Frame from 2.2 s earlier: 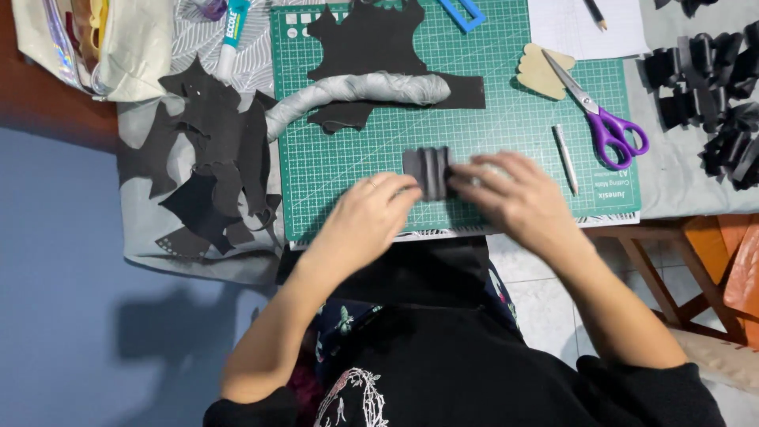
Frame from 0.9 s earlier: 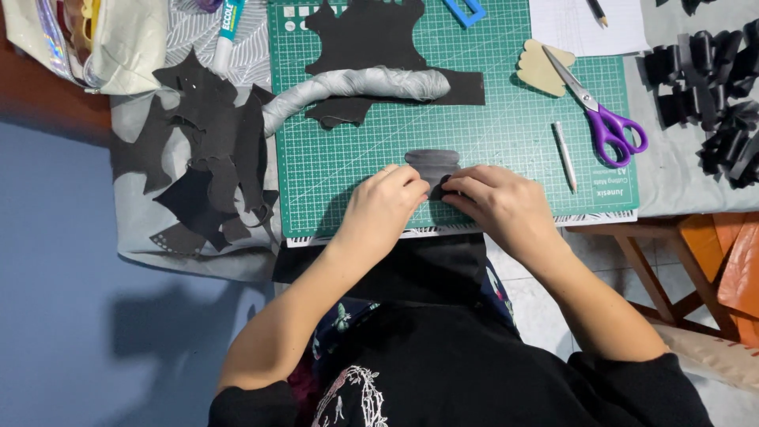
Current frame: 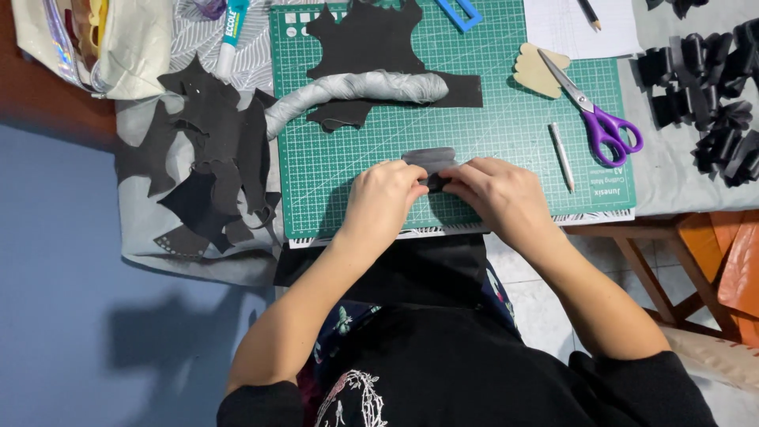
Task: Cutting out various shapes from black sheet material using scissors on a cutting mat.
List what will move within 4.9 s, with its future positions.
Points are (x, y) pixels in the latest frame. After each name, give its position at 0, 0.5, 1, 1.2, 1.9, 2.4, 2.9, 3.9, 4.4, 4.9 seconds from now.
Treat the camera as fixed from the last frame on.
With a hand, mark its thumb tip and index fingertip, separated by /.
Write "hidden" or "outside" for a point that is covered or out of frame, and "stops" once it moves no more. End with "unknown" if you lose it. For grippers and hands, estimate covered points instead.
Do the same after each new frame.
left hand: (424, 188)/(423, 180) (423, 183)/(424, 174) (430, 176)/(425, 178) (427, 178)/(421, 176) (421, 176)/(423, 161) (423, 169)/(422, 164) (423, 166)/(421, 160) (427, 164)/(424, 158) (427, 184)/(423, 180) (419, 177)/(423, 185)
right hand: (449, 183)/(452, 178) (449, 179)/(453, 172) (446, 169)/(451, 167) (448, 170)/(450, 169) (449, 170)/(452, 159) (449, 166)/(452, 159) (451, 164)/(454, 155) (450, 164)/(454, 153) (453, 183)/(453, 171) (447, 180)/(449, 179)

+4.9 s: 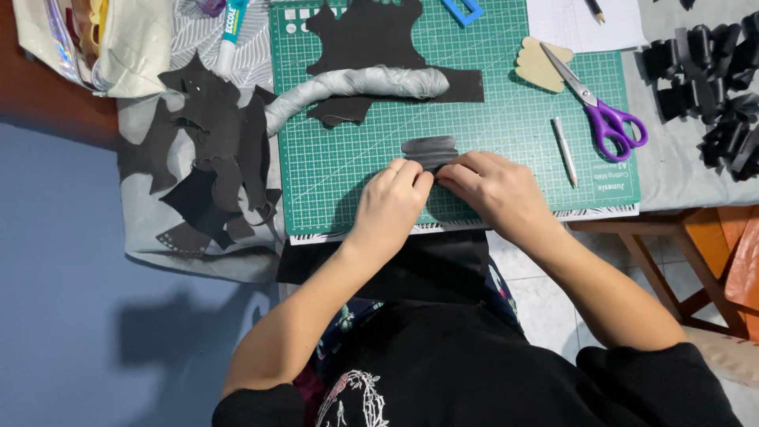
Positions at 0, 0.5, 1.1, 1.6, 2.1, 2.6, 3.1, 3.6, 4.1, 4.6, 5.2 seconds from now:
left hand: (419, 172)/(423, 181) (425, 173)/(423, 171) (430, 172)/(425, 164) (429, 171)/(424, 169) (432, 165)/(421, 172) (425, 172)/(424, 161) (425, 171)/(423, 159) (427, 169)/(423, 164) (425, 169)/(422, 163) (423, 168)/(423, 150) (425, 165)/(422, 158)
right hand: (446, 175)/(449, 173) (445, 172)/(447, 169) (446, 170)/(448, 163) (449, 168)/(450, 163) (448, 165)/(454, 165) (447, 166)/(452, 158) stops

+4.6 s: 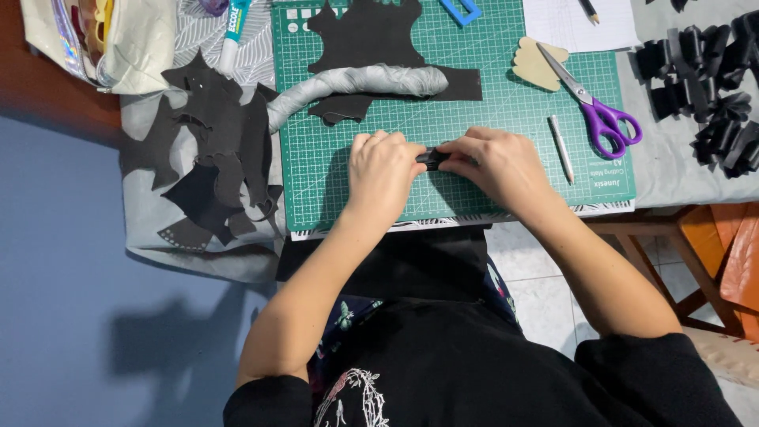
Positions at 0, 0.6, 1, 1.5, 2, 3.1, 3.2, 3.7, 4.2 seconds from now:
small pleated black bow piece: (432, 159) (434, 161) (434, 161) (443, 164) (444, 123) (453, 103) (458, 108) (483, 106) (473, 94)
left hand: (422, 169)/(422, 151) (424, 166)/(422, 159) (433, 165)/(430, 156) (426, 156)/(429, 162) (432, 136)/(431, 129) (440, 121)/(443, 111) (444, 124)/(443, 116) (467, 116)/(473, 111) (461, 107)/(461, 99)
right hand: (446, 165)/(448, 152) (449, 163)/(450, 156) (448, 165)/(452, 155) (497, 127)/(504, 116) (487, 102)/(496, 94) (553, 187)/(556, 135) (573, 179)/(591, 103) (466, 128)/(479, 98) (498, 146)/(498, 148)

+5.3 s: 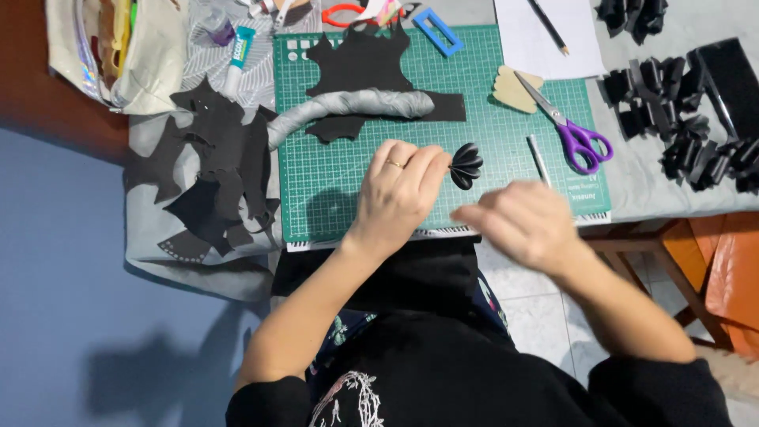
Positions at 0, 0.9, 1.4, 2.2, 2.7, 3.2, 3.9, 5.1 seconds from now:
small pleated black bow piece: (460, 166) (462, 188) (445, 180) (450, 196) (463, 208) (447, 178) (433, 173) (451, 211)
left hand: (448, 155)/(446, 154) (446, 186)/(448, 180) (435, 182)/(432, 178) (440, 201)/(439, 197) (448, 196)/(446, 197) (437, 181)/(434, 178) (427, 182)/(424, 175) (440, 213)/(438, 203)
right hand: (466, 207)/(460, 203) (458, 197)/(462, 206) (448, 203)/(452, 207) (459, 186)/(454, 184) (457, 172)/(461, 173) (445, 201)/(449, 203) (463, 195)/(479, 175) (446, 196)/(440, 198)

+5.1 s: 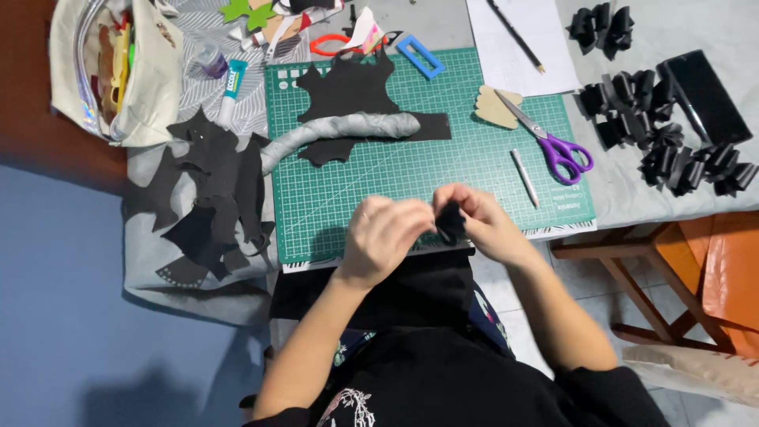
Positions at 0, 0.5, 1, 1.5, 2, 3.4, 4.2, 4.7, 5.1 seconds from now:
small pleated black bow piece: (447, 222) (434, 210) (429, 204) stops
thin pale thread: (441, 230) (435, 212) (433, 205) (438, 210) (438, 213) (435, 208) stops
left hand: (436, 224)/(434, 214) (426, 230)/(437, 223) (423, 199)/(429, 200) (423, 200)/(426, 204) (431, 207)/(428, 207) (429, 211)/(428, 211) (433, 208)/(429, 211) (433, 211)/(432, 212) (427, 205)/(423, 209)
right hand: (442, 208)/(437, 209) (443, 209)/(441, 213) (441, 208)/(444, 199) (451, 211)/(453, 208) (445, 215)/(447, 211) (445, 208)/(446, 203) (446, 203)/(448, 199) (441, 212)/(444, 206) (449, 207)/(452, 207)

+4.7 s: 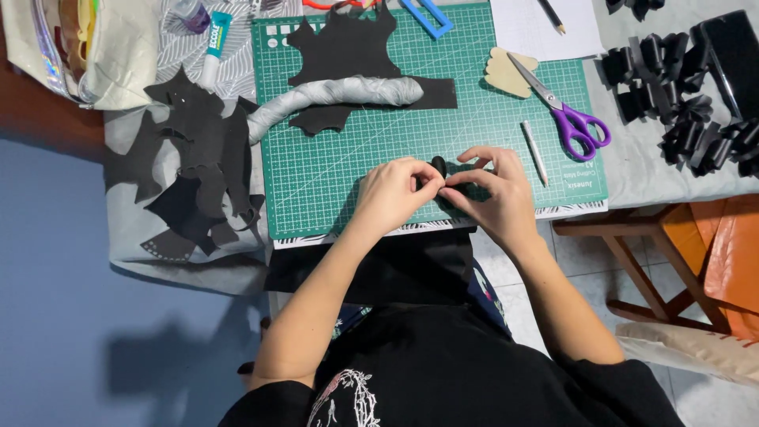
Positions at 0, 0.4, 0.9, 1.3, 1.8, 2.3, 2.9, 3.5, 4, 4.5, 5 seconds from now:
right hand: (445, 187)/(448, 181) (454, 183)/(457, 182) (455, 191)/(452, 190) (462, 182)/(456, 177) (455, 180)/(462, 167) (451, 181)/(458, 175) (457, 177)/(456, 175) (458, 180)/(461, 172) (456, 179)/(456, 178) (464, 180)/(466, 179) (461, 184)/(464, 186)

